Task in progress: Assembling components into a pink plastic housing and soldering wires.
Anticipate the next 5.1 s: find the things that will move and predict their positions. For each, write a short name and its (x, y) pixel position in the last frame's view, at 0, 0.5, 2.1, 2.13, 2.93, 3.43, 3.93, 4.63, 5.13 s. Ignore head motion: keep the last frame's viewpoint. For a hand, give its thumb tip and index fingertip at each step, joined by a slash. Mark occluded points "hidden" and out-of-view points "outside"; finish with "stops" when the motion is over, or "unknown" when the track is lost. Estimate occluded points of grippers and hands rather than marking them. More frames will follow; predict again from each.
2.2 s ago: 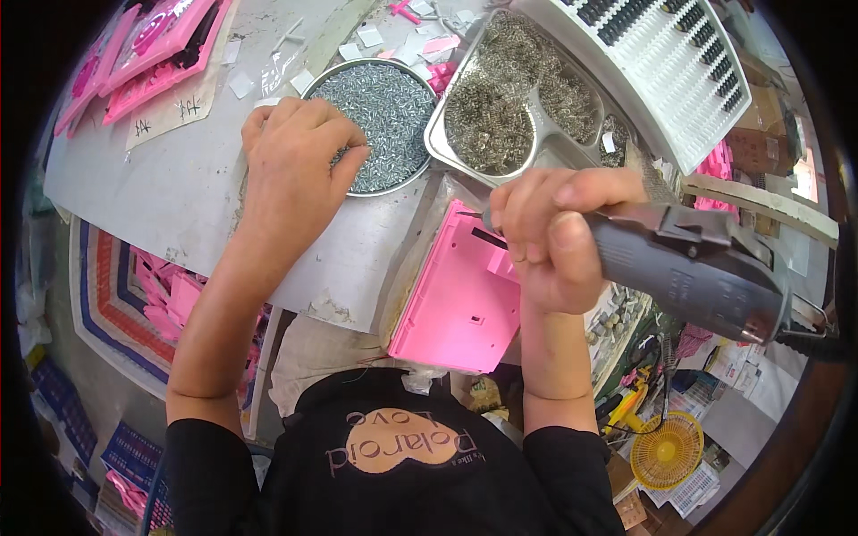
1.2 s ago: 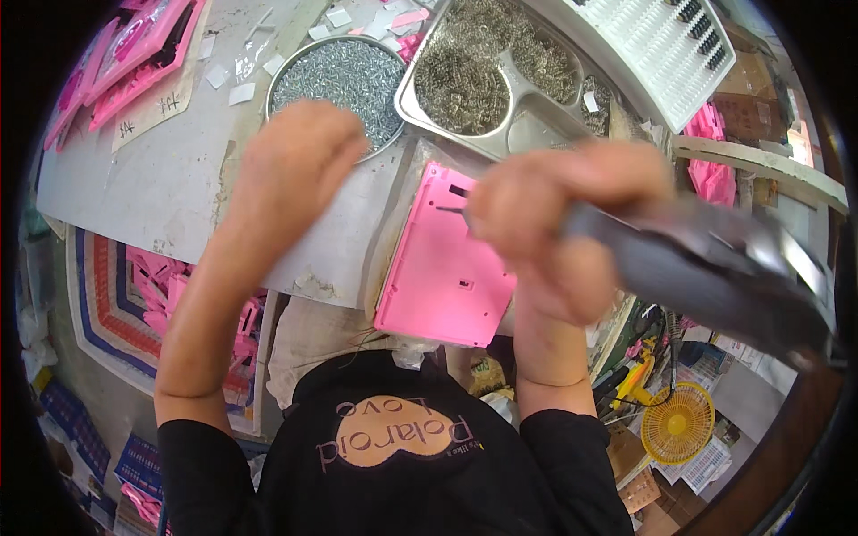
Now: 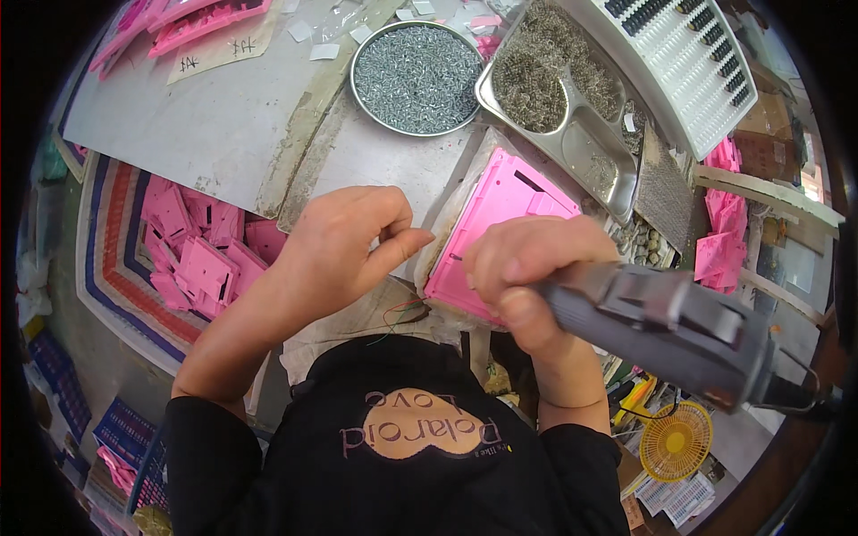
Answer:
gray electric screwdriver: (637, 319) (674, 348) (670, 334) (669, 336) (703, 359) (687, 151) (654, 51) (649, 57) (688, 61)
closed pink plastic housing: (499, 234) (499, 234) (512, 246) (510, 245) (517, 259) hidden hidden hidden hidden
left hand: (419, 245)/(391, 236) (443, 272)/(446, 258) (489, 270)/(526, 251) (488, 270)/(525, 251) (531, 230)/(540, 201) (184, 142)/(176, 138) (539, 52)/(534, 29) (574, 65)/(570, 39) unknown
right hand: (481, 304)/(509, 271) (586, 380)/(589, 310) (648, 289)/(652, 264) (639, 281)/(644, 259) (707, 374)/(712, 326) (722, 219)/(737, 199) (675, 126)/(704, 127) (667, 143)/(695, 139) (492, 243)/(472, 195)

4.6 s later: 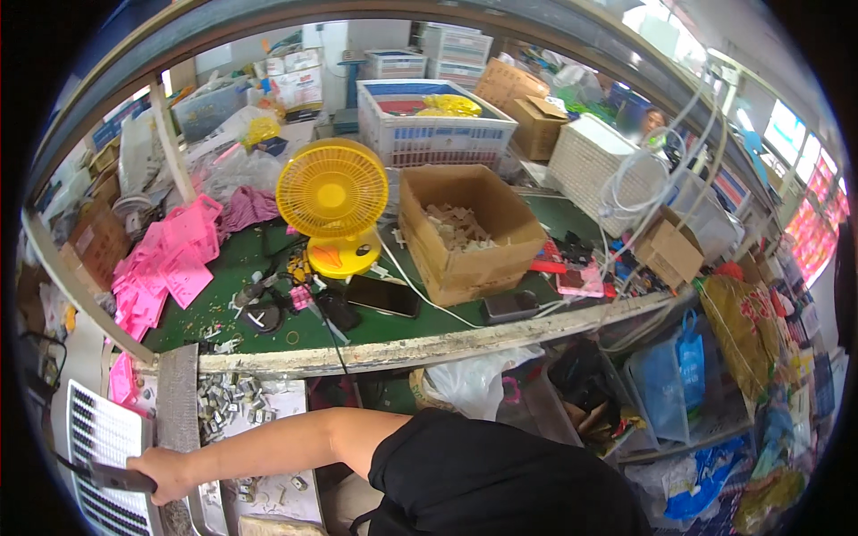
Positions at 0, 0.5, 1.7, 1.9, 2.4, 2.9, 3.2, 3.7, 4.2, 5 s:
gray electric screwdriver: (127, 480) (103, 453) stops
open pink housing with circuit board: hidden hidden outside (278, 525) outside outside outside outside outside outside
right hand: (159, 500)/(137, 475) outside (267, 515)/(267, 504) (260, 496)/(254, 485) (255, 507)/(259, 500) (269, 532)/(273, 523) (303, 530)/(297, 527) outside outside outside

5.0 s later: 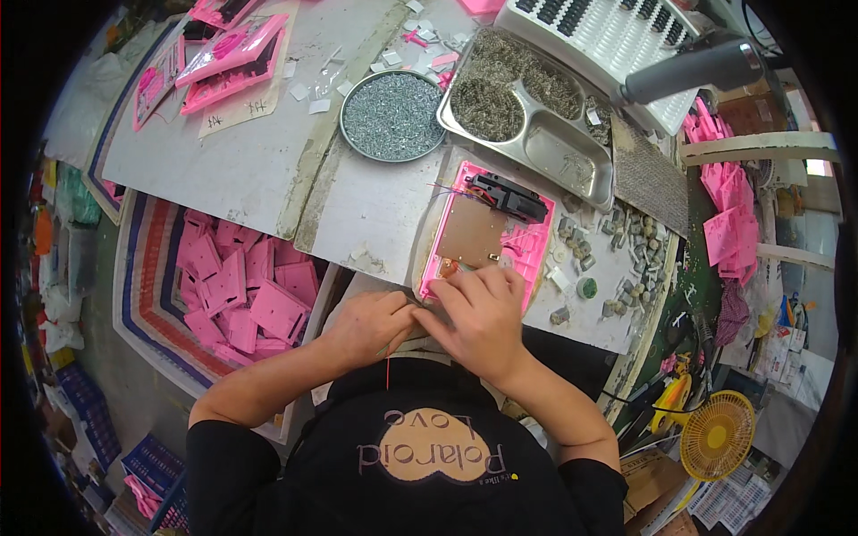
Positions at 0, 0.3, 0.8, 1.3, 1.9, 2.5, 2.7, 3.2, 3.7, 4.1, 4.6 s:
open pink housing with circuit board: (488, 239) (487, 238) (462, 240) (446, 252) (451, 246) (460, 235) (479, 242) (480, 246) (477, 246) (467, 248) (466, 251)
left hand: (412, 327)/(409, 318) (397, 311)/(400, 292) (395, 298)/(403, 289) (388, 306)/(395, 295) (389, 305)/(398, 293) (392, 292)/(397, 280) (406, 296)/(415, 282) (407, 306)/(422, 290) (407, 303)/(417, 290) (397, 306)/(410, 292) (399, 310)/(407, 297)
right hand: (434, 307)/(441, 285) (420, 297)/(431, 285) (696, 221)/(695, 221) (665, 132)/(667, 131) (709, 276)/(707, 265) (646, 287)/(650, 276) (631, 299)/(636, 287) (582, 298)/(588, 291) (508, 282)/(517, 278) (601, 254)/(607, 250) (677, 100)/(678, 96)

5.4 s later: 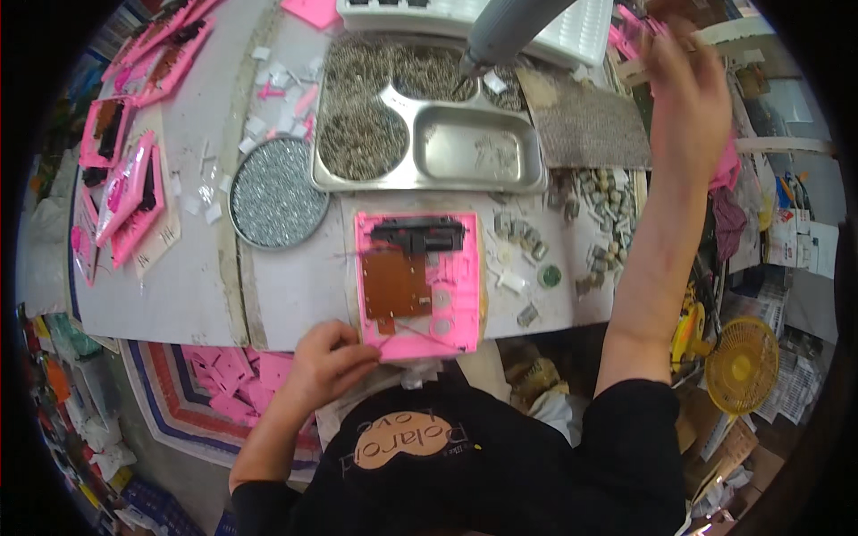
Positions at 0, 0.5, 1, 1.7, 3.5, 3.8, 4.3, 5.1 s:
white plastic latch piece: (511, 283) (511, 283) (511, 283) hidden (483, 355) (470, 358) (526, 342) (496, 311)
right hand: (602, 73)/(592, 57) (453, 331)/(453, 320) (458, 342)/(447, 327) (521, 284)/(526, 274) (497, 365)/(495, 346) (492, 370)/(483, 352) (522, 358)/(526, 329) (505, 325)/(507, 302)

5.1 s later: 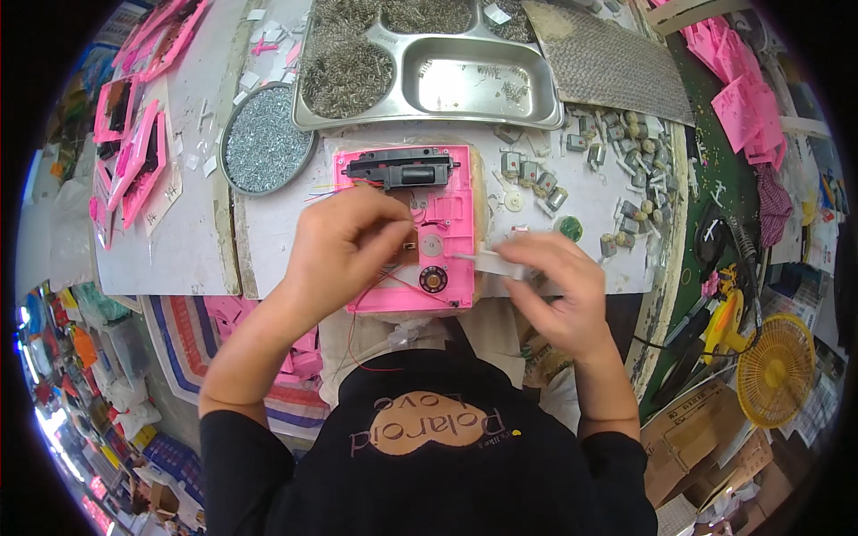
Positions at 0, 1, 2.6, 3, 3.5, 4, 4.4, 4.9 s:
white plastic latch piece: (496, 264) (454, 242) (443, 247) stops
small gray button piece: hidden hidden hidden hidden (551, 271) (582, 280) (587, 292) (603, 240)
left hand: (405, 233)/(407, 224) (408, 227)/(407, 220) (409, 274)/(424, 250) (417, 283)/(439, 260) (549, 298)/(551, 271) (526, 5)/outside (523, 4)/outside (562, 48)/(552, 43)
right hand: (507, 281)/(508, 253) (491, 257)/(464, 235) (636, 241)/(641, 225) (653, 176)/(658, 175) (560, 295)/(566, 288) (576, 308)/(592, 295) (582, 317)/(600, 302) (595, 254)/(600, 215)

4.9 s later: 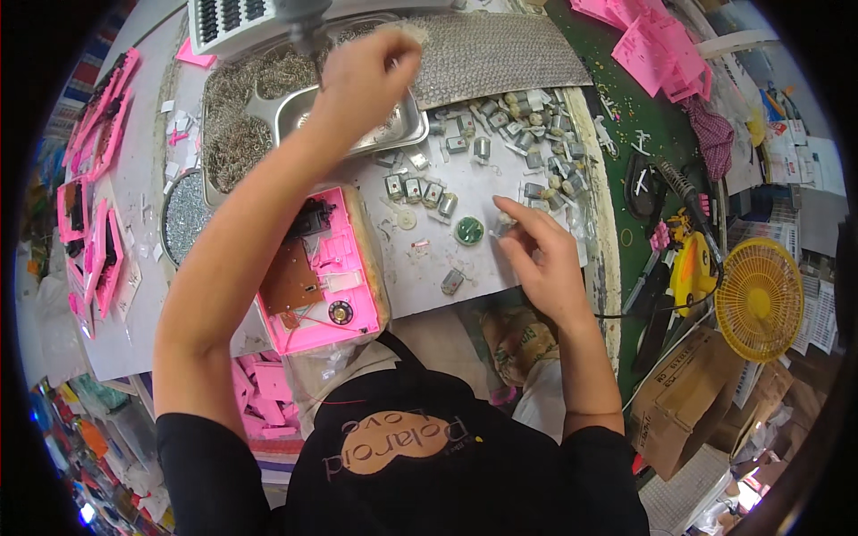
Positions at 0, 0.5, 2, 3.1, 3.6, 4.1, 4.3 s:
small gray button piece: (507, 228) (466, 227) (348, 345) (399, 260) (369, 250) (345, 247) (345, 246)
left hand: (408, 58)/(403, 56) (364, 343)/(368, 330) (338, 349)/(323, 342) (329, 270)/(321, 257) (321, 286)/(318, 278) (311, 310)/(309, 294) (257, 267)/(244, 254)
right hand: (504, 244)/(496, 204) (488, 232)/(465, 208) (368, 350)/(337, 337) (408, 274)/(402, 250) (384, 261)/(372, 237) (360, 256)/(347, 235) (362, 253)/(349, 234)

